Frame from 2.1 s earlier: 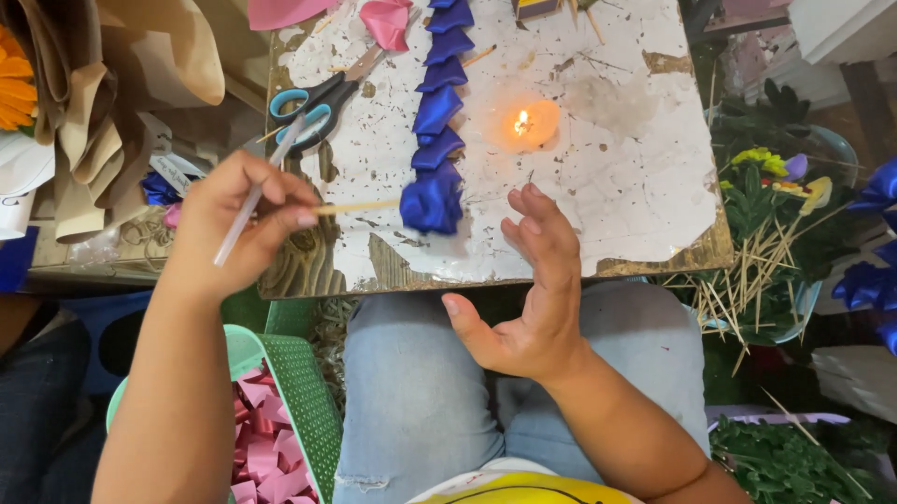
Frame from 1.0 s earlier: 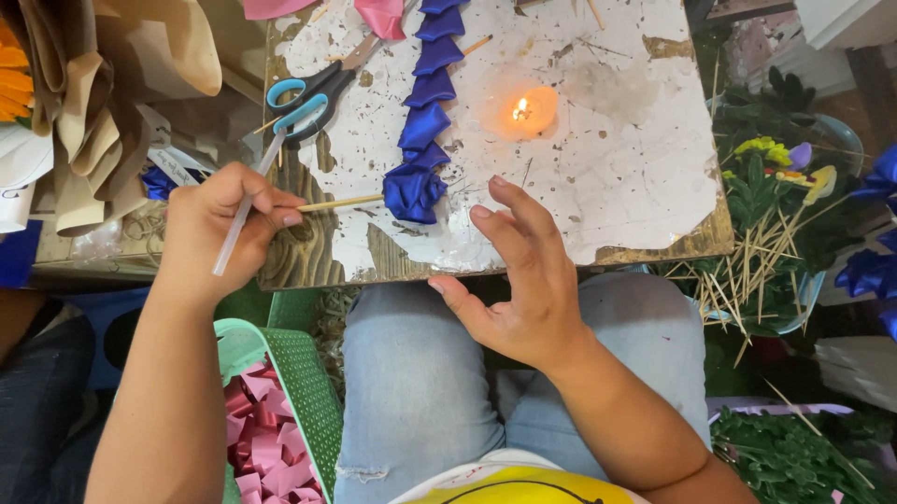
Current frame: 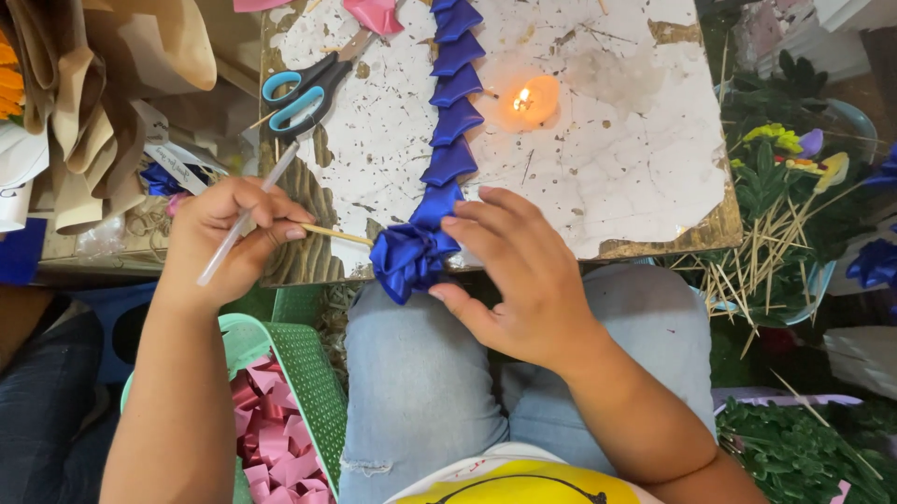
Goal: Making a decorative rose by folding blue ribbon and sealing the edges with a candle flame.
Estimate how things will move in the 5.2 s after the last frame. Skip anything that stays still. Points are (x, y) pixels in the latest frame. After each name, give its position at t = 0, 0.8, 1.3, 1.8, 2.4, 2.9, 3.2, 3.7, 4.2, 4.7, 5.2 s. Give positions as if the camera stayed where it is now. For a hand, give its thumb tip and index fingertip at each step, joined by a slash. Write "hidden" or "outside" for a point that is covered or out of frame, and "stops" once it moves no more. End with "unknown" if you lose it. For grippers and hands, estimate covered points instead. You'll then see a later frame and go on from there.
blue ribbon rose on a wooden stick: (408, 259) (414, 250) (432, 225) (432, 233) stops
translucent glue stick: (247, 214) (247, 216) (253, 223) (264, 225) (368, 14) (438, 78) (455, 83) (455, 86) (454, 86) (454, 85) (314, 51)
left hand: (294, 226)/(263, 228) (300, 224)/(263, 226) (308, 226)/(272, 236) (313, 229)/(277, 238) outside/(483, 46) (479, 87)/(493, 68) (484, 95)/(504, 78) (487, 96)/(506, 80) (488, 94)/(504, 78) (492, 91)/(506, 73) (400, 98)/(366, 98)
right hand: (433, 282)/(453, 223) (423, 13)/(459, 6) unknown

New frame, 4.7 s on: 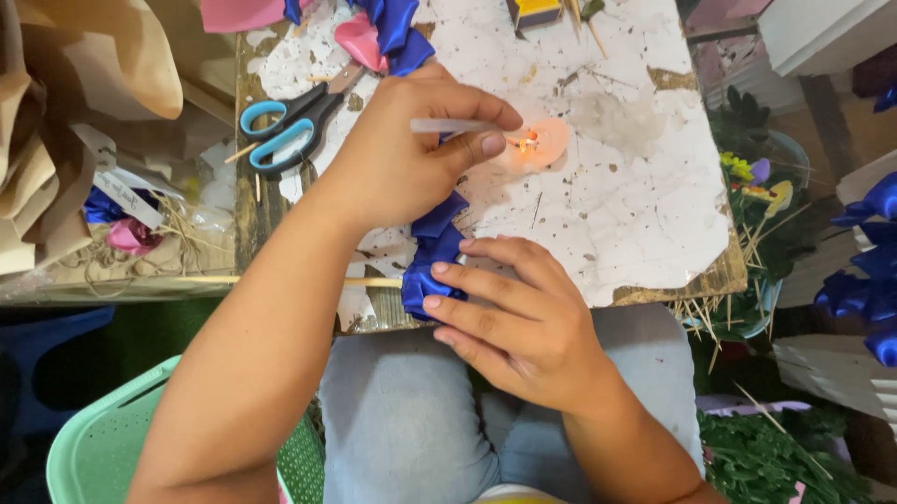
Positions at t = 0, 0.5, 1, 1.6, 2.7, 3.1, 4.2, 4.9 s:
blue ribbon rose on a wooden stick: (432, 287) (434, 285) (431, 286) (429, 288) (432, 278) (436, 218) (407, 270) (413, 280)
translucent glue stick: (462, 127) (327, 100) (358, 164) (371, 111) (271, 291) (271, 229) (230, 270) (252, 282)
left hand: (503, 136)/(518, 118) (420, 151)/(386, 152) (404, 202)/(395, 199) (412, 155)/(402, 149) (305, 271)/(302, 284) (295, 218)/(302, 217) (306, 269)/(271, 265) (306, 271)/(287, 274)
right hand: (439, 324)/(432, 301) (436, 316)/(440, 302) (430, 321)/(438, 297) (424, 329)/(436, 296) (432, 350)/(458, 260) (472, 346)/(551, 223) (528, 335)/(606, 201) (516, 332)/(573, 218)

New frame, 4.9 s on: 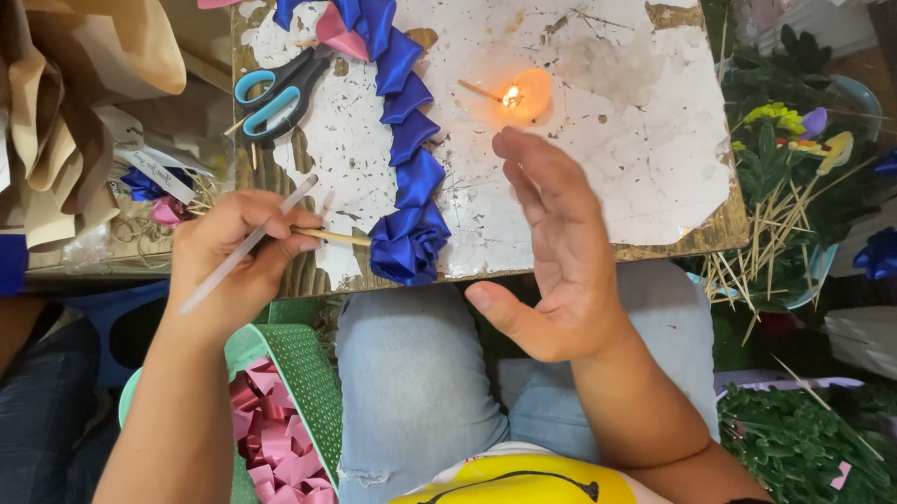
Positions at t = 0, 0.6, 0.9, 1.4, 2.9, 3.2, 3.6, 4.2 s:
blue ribbon rose on a wooden stick: (408, 245) (402, 254) (402, 253) (399, 254) (397, 259) stops
translucent glue stick: (248, 245) (241, 108) (422, 19) (444, 59) (257, 102) (361, 186) (365, 139) (338, 61)
left hand: (301, 236)/(279, 237) (313, 97)/(365, 73) (489, 40)/(492, 53) (494, 74)/(507, 75) (362, 134)/(370, 152) (393, 193)/(396, 209) (393, 152)/(383, 174) (381, 83)/(366, 102)
right hand: (476, 285)/(523, 167) (416, 282)/(400, 252) (418, 278)/(401, 252) (415, 275)/(398, 251) (413, 281)/(396, 260) (417, 284)/(399, 267) stops

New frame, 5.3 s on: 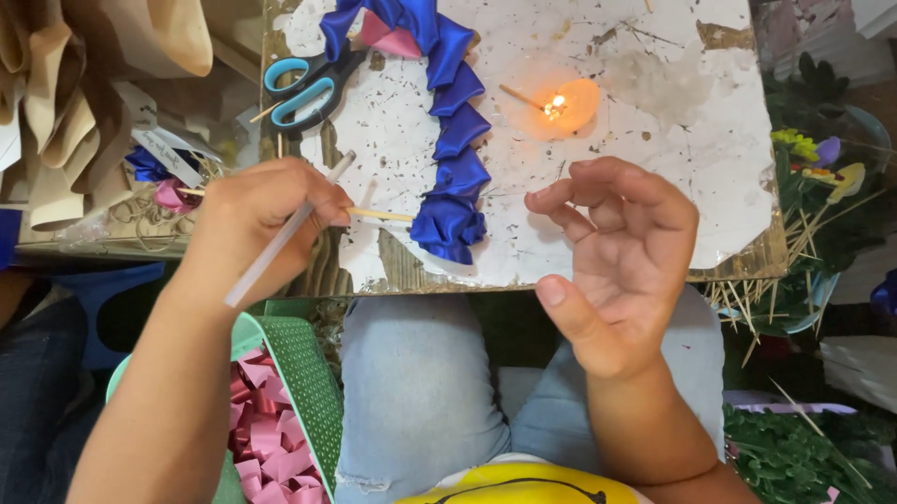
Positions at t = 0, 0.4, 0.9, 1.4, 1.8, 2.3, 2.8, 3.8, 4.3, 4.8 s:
blue ribbon rose on a wooden stick: (447, 225) (460, 149) (450, 196) (450, 253) stops
translucent glue stick: (289, 231) (309, 170) (282, 220) (276, 217) (487, 28) (498, 49) (502, 54) (423, 146) (385, 191) (402, 159)
left hand: (317, 210)/(334, 227) (329, 160)/(347, 160) (333, 193)/(331, 208) (341, 217)/(323, 195) (511, 5)/(515, 40) (541, 82)/(524, 85) (543, 85)/(524, 87) unknown
right hand: (553, 284)/(617, 189) (582, 272)/(639, 212) (582, 275)/(627, 224) (542, 289)/(554, 244) (570, 291)/(581, 259) (561, 291)/(571, 266) (557, 292)/(563, 271) (527, 245)/(493, 229) (521, 247)/(477, 237) (519, 255)/(483, 238)

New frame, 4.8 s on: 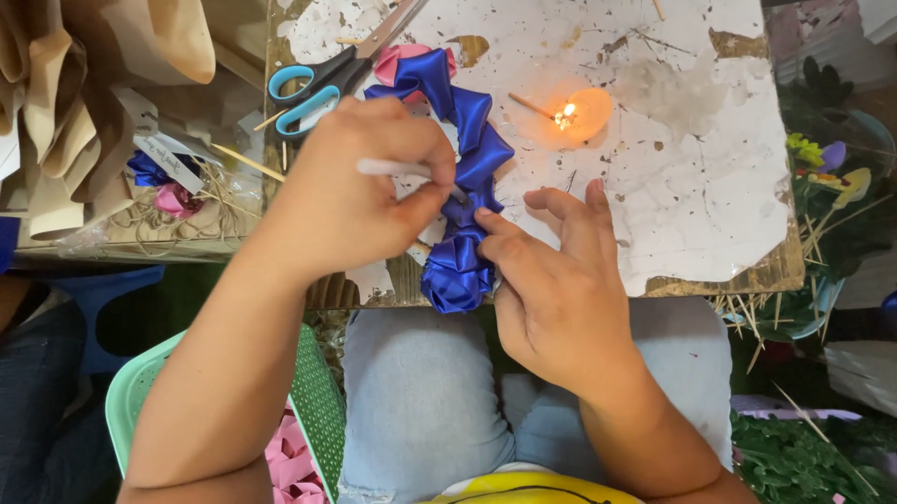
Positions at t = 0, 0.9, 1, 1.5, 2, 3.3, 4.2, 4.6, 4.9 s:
blue ribbon rose on a wooden stick: (457, 272) (455, 275) (451, 276) (464, 241) (472, 161) (466, 269) (467, 266) (470, 273) (470, 272)
translucent glue stick: (408, 171) (300, 214) (305, 232) (311, 219) (313, 182) (296, 104) outside (526, 22) (522, 27)
left hand: (436, 189)/(443, 190) (345, 211)/(353, 198) (353, 232)/(345, 227) (348, 217)/(338, 230) (306, 178)/(348, 173) (362, 127)/(321, 98) outside/(598, 9) outside/(577, 59) (582, 26)/(571, 18)
right hand: (527, 268)/(490, 252) (519, 268)/(487, 253) (517, 271)/(486, 257) (544, 278)/(589, 187) (570, 279)/(657, 179) (524, 291)/(483, 246) (490, 317)/(452, 255) (491, 318)/(462, 257) (473, 315)/(450, 279)

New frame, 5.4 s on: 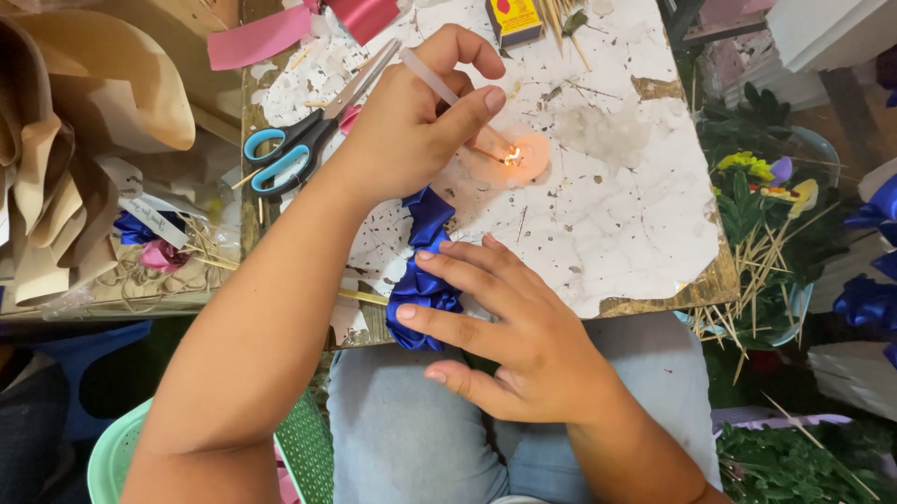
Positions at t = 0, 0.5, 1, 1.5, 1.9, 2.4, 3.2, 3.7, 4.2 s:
blue ribbon rose on a wooden stick: (422, 308) (417, 312) (414, 314) (417, 313) (417, 314) (418, 313) (418, 314) (423, 310) (424, 229)
translucent glue stick: (453, 98) (454, 100) (280, 197) (361, 239) (369, 220) (360, 195) (156, 142) (262, 324) (262, 285)
left hand: (497, 94)/(496, 79) (497, 96)/(496, 67) (390, 218)/(332, 209) (407, 243)/(376, 246) (405, 222)/(383, 226) (398, 203)/(381, 204) (286, 158)/(300, 146) (321, 294)/(315, 306) (289, 257)/(309, 266)
right hand: (430, 364)/(405, 317) (426, 360)/(415, 321) (425, 357)/(482, 223) (400, 363)/(465, 228) (397, 366)/(465, 232) (396, 365)/(466, 228) (391, 370)/(467, 231) (391, 375)/(481, 239) (447, 370)/(612, 225)

